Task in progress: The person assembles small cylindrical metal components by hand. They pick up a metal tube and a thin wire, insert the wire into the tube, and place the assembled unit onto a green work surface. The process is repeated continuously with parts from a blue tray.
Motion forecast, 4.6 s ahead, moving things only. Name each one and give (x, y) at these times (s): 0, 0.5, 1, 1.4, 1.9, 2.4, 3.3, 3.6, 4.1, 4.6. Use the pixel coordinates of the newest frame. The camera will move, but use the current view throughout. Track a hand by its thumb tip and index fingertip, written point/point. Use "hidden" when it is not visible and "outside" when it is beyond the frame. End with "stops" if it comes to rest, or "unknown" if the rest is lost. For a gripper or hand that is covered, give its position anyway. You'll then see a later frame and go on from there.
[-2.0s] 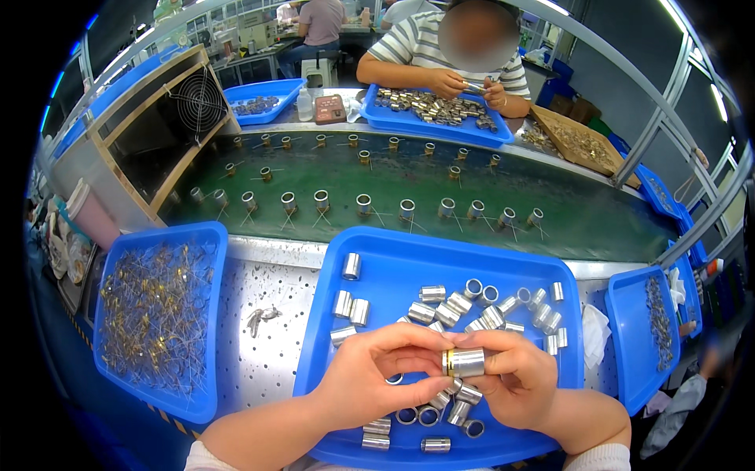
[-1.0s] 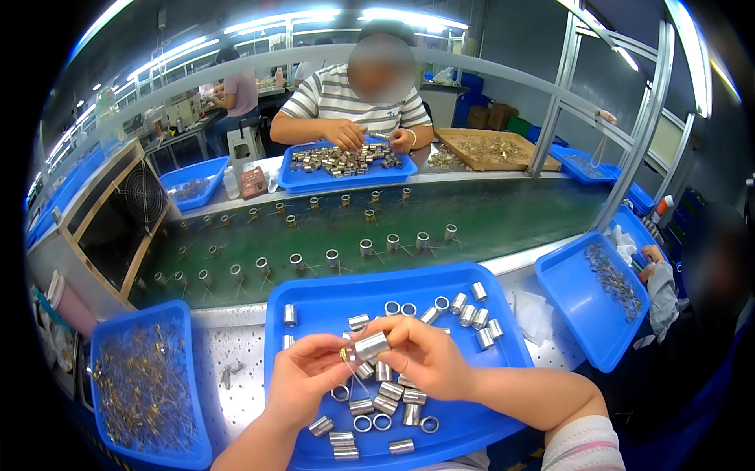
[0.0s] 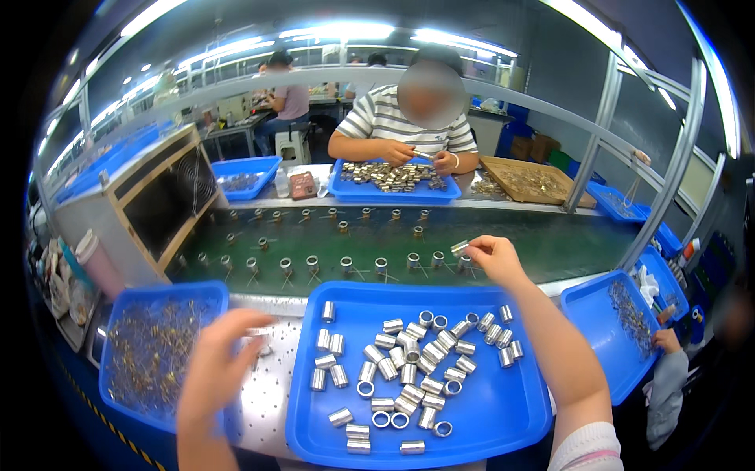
silver metal tube: (461, 248) (406, 340) (415, 354) (413, 358) (410, 362) (409, 364) (414, 357) (411, 357) (417, 364) (418, 349)
brass ring with wire leads: (455, 251) (396, 344) (404, 357) (402, 360) (400, 363) (398, 366) (404, 360) (402, 360) (403, 366) (393, 353)
left hand: (262, 345)/(268, 324) (390, 356)/(388, 331) (398, 371)/(395, 346) (395, 372)/(394, 347) (396, 378)/(393, 351) (393, 377)/(392, 354) (396, 369)/(397, 350) (398, 372)/(398, 345) (397, 382)/(398, 350) (388, 366)/(388, 344)
right hand: (466, 252)/(467, 251) (418, 354)/(412, 342) (414, 373)/(419, 362) (412, 377)/(418, 364) (409, 380)/(418, 367) (409, 381)/(418, 369) (414, 375)/(420, 364) (414, 376)/(416, 361) (416, 378)/(421, 366) (413, 367)/(423, 358)

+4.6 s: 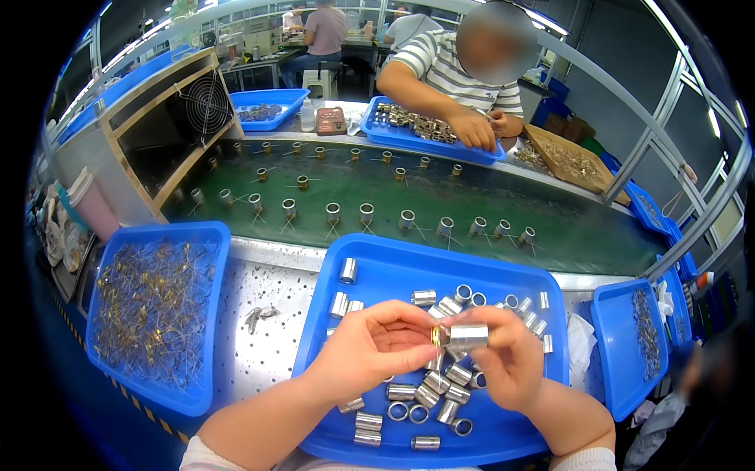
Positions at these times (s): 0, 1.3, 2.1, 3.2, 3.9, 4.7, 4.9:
brass ring with wire leads: (436, 336) (433, 336) (445, 349) (499, 302) hidden hidden hidden
silver metal tube: (526, 235) (526, 235) (526, 235) (526, 235) (526, 235) (550, 227) (492, 232)
brass ring with wire leads: (523, 243) (523, 243) (523, 243) (523, 243) (523, 243) (494, 238) (482, 235)
left hand: (430, 353)/(432, 324) (422, 330)/(428, 315) (406, 310)/(418, 308) (406, 315)/(418, 314) (390, 327)/(394, 324) (409, 331)/(418, 327) (411, 319)/(417, 301)
right hand: (458, 356)/(472, 348) (464, 343)/(451, 309) (455, 357)/(457, 340) (506, 304)/(485, 313) (627, 318)/(625, 320) (546, 226)/(550, 226) (500, 236)/(493, 241)

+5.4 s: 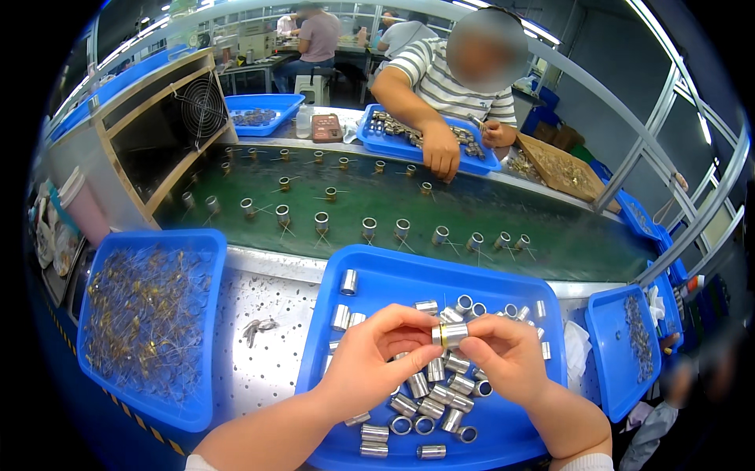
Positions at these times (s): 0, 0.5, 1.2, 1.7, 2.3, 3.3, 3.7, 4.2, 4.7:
silver metal tube: (454, 334) (461, 345) (462, 358) (460, 350) hidden hidden hidden hidden hidden
brass ring with wire leads: (441, 336) (446, 347) (447, 358) (437, 350) (418, 320) hidden hidden hidden hidden
silver metal tube: (523, 241) (523, 241) (523, 241) (523, 241) (541, 246) (453, 317) (489, 356) (477, 360) (475, 369)
brass ring with wire leads: (519, 248) (519, 248) (519, 248) (519, 248) (538, 252) (437, 324) (471, 357) (460, 361) (458, 369)
left hand: (438, 350)/(435, 323) (437, 358)/(436, 333) (445, 373)/(447, 338) (437, 367)/(436, 336) (419, 335)/(417, 306) (317, 367)/(328, 333) (453, 360)/(451, 336) (440, 379)/(440, 344) (444, 391)/(453, 353)
right hand: (460, 347)/(456, 339) (459, 362)/(467, 353) (454, 374)/(468, 363) (458, 368)/(471, 358) (544, 240)/(541, 238) (468, 320)/(460, 313) (479, 363)/(481, 348) (461, 379)/(467, 367) (458, 387)/(470, 373)

